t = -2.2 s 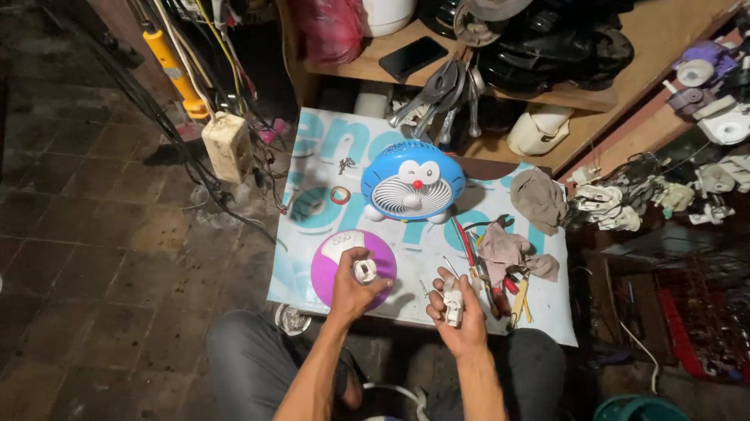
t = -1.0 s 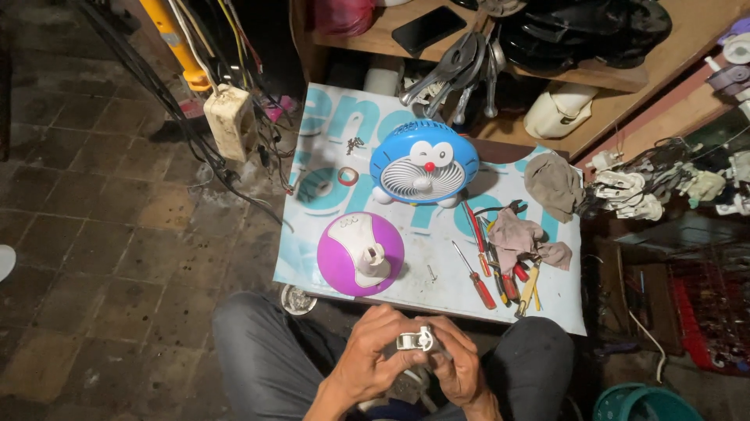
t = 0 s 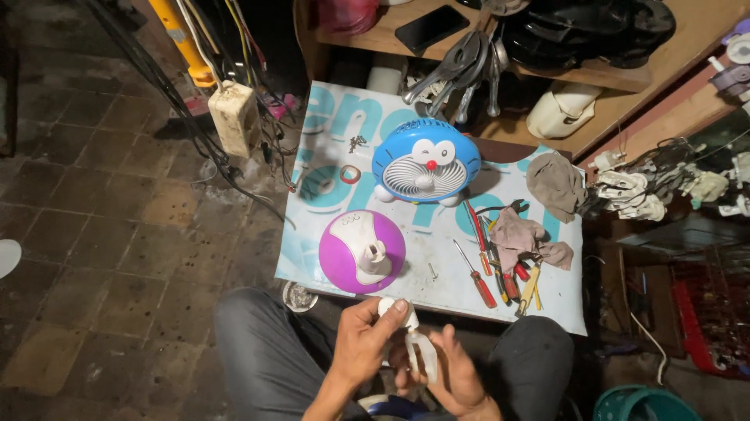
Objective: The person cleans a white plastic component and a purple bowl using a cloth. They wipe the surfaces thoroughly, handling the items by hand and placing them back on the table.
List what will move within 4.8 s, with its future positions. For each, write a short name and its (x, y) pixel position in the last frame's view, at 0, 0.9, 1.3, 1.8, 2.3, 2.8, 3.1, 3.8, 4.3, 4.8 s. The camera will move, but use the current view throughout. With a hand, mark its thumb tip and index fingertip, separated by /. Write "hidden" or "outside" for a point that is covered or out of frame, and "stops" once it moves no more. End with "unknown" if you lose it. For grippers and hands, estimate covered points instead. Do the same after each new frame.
white plastic hinge bracket: (410, 332) (441, 381) (442, 379) (452, 365) (481, 359) (489, 360) (451, 341) (429, 361) (433, 360) (475, 344)
left hand: (403, 304)/(389, 331) (440, 406)/(428, 363) (441, 409)/(432, 355) (462, 381)/(447, 347) (488, 388)/(473, 343) (487, 384)/(479, 350) (470, 331)/(441, 297) (403, 293)/(422, 336) (392, 307)/(427, 342) (408, 323)/(448, 334)
right hand: (448, 327)/(396, 340) (453, 368)/(434, 353) (433, 364)/(435, 353) (463, 391)/(460, 334) (493, 391)/(497, 320) (491, 385)/(485, 320) (469, 361)/(452, 360) (441, 349)/(427, 379) (450, 387)/(440, 361) (544, 325)/(491, 312)

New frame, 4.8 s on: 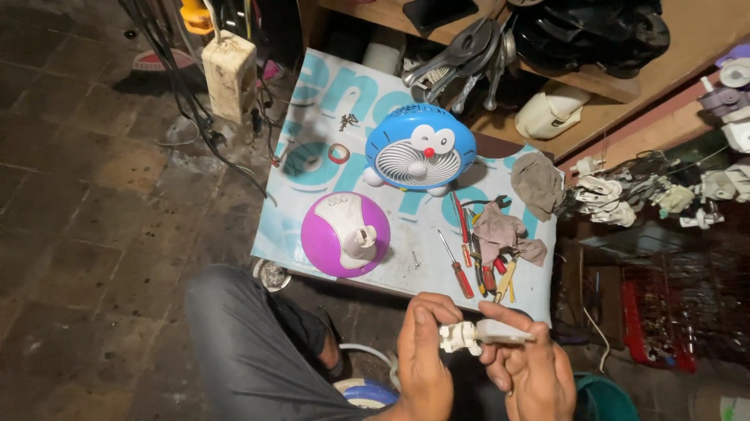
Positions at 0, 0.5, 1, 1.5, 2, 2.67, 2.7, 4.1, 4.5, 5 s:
white plastic hinge bracket: (476, 336) (474, 341) (480, 339) (482, 341) (487, 346) (432, 368) (431, 368) (424, 362) (422, 370) (417, 365)
left hand: (415, 313)/(453, 326) (422, 348)/(439, 335) (430, 347)/(450, 336) (431, 346)/(451, 337) (445, 368)/(458, 333) (411, 352)/(411, 360) (408, 350)/(409, 359) (402, 314)/(393, 340) (405, 334)/(391, 354) (404, 323)/(386, 340)
right hand: (543, 320)/(486, 304) (534, 304)/(475, 288) (541, 306)/(475, 301) (544, 310)/(478, 306) (547, 318)/(478, 297) (412, 403)/(415, 370) (412, 401)/(412, 369) (422, 392)/(425, 344) (402, 405)/(413, 359) (401, 399)/(395, 358)

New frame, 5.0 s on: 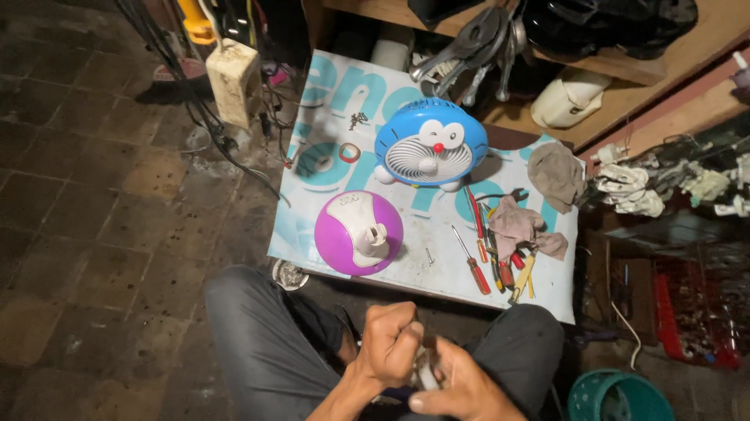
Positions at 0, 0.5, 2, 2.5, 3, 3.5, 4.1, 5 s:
purple and white fan base: (359, 233) (359, 233) (377, 245) (374, 257) (367, 259) stops
white plastic hinge bracket: (424, 367) (434, 300) (466, 256) stops
small metal screw: (429, 255) (429, 255) (437, 255) (412, 246) (403, 242) (401, 240) hidden hidden
left hand: (413, 325)/(395, 342) (406, 288)/(404, 281) (411, 240)/(398, 217) (399, 240)/(389, 225) (394, 241)/(387, 224) (394, 242)/(385, 224) (399, 242)/(387, 224) (401, 241)/(387, 223)
right hand: (411, 401)/(405, 359) (424, 329)/(440, 296) (435, 263)/(433, 254) (408, 253)/(412, 252) (404, 243)/(410, 245) (403, 242)/(409, 242) (412, 232)/(396, 248) (406, 235)/(397, 247)

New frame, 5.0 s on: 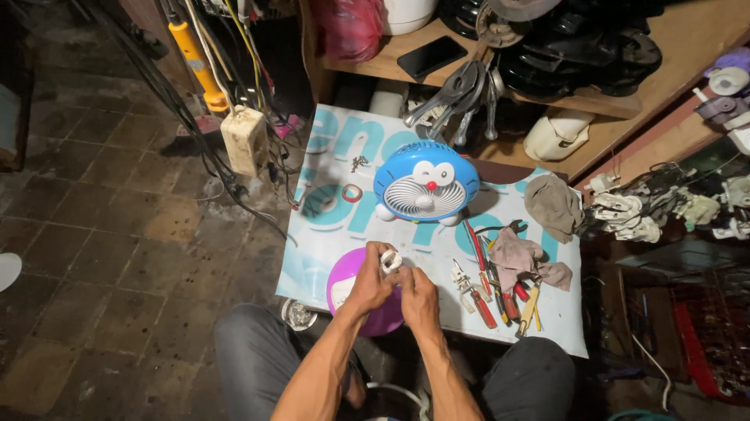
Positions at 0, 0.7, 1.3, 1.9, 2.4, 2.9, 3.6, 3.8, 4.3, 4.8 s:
red-handled screwdriver: (475, 294) (475, 294) (475, 294) (475, 294) (475, 294) (482, 291) (496, 328) (495, 329) (439, 311) (437, 310)
right hand: (406, 268)/(398, 280) (402, 276)/(406, 276) (403, 274)/(403, 272) (402, 271)/(402, 273) (411, 271)/(416, 272) (479, 307)/(479, 290) (497, 330)/(492, 326) (483, 325)/(478, 311) (437, 314)/(432, 300) (435, 313)/(430, 298)

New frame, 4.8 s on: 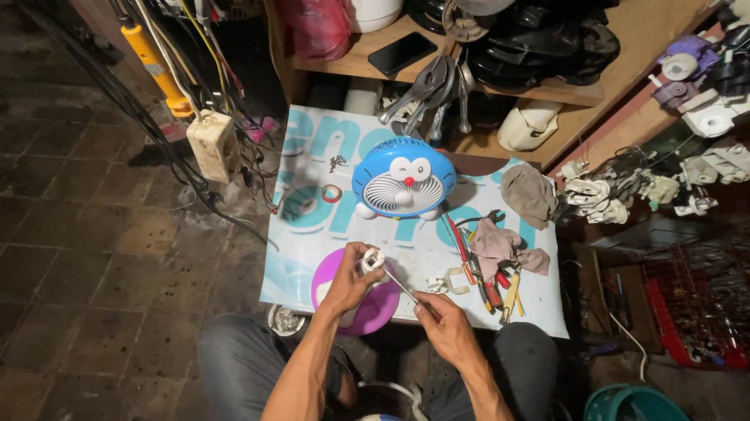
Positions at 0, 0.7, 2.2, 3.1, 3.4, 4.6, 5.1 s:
red-handled screwdriver: (420, 304) (415, 300) (407, 296) (407, 294) (405, 296) (402, 289) (399, 290)
right hand: (418, 308)/(412, 293) (411, 305)/(414, 313) (401, 288)/(402, 305) (391, 289)/(400, 289) (386, 292)/(400, 286) (394, 279)/(390, 284) (391, 282)/(390, 288)

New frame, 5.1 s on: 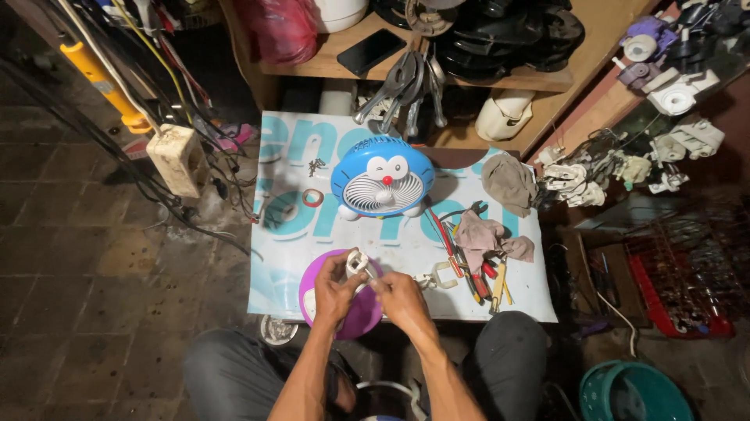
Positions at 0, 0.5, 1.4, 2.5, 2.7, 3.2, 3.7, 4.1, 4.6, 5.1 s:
purple and white fan base: (343, 295) (344, 295) (344, 293) (351, 294) (349, 304) (350, 279) stops
red-handled screwdriver: (383, 290) (382, 289) (398, 289) (446, 308) (443, 304) (448, 293) (465, 295) (465, 290) (576, 368) hidden
left hand: (370, 277)/(354, 256) (369, 276)/(354, 254) (370, 274)/(355, 248) (321, 269)/(306, 257) (343, 270)/(311, 265) (348, 265)/(317, 250) (345, 281)/(321, 259) (342, 292)/(316, 274) (330, 311)/(318, 300) (334, 314)/(325, 304)
right hand: (375, 282)/(376, 289) (373, 280)/(374, 288) (384, 283)/(385, 283) (422, 295)/(422, 294) (417, 293)/(420, 292) (436, 281)/(440, 286) (454, 282)/(457, 284) (458, 284)/(457, 289) (561, 334)/(561, 336) (589, 356)/(573, 365)

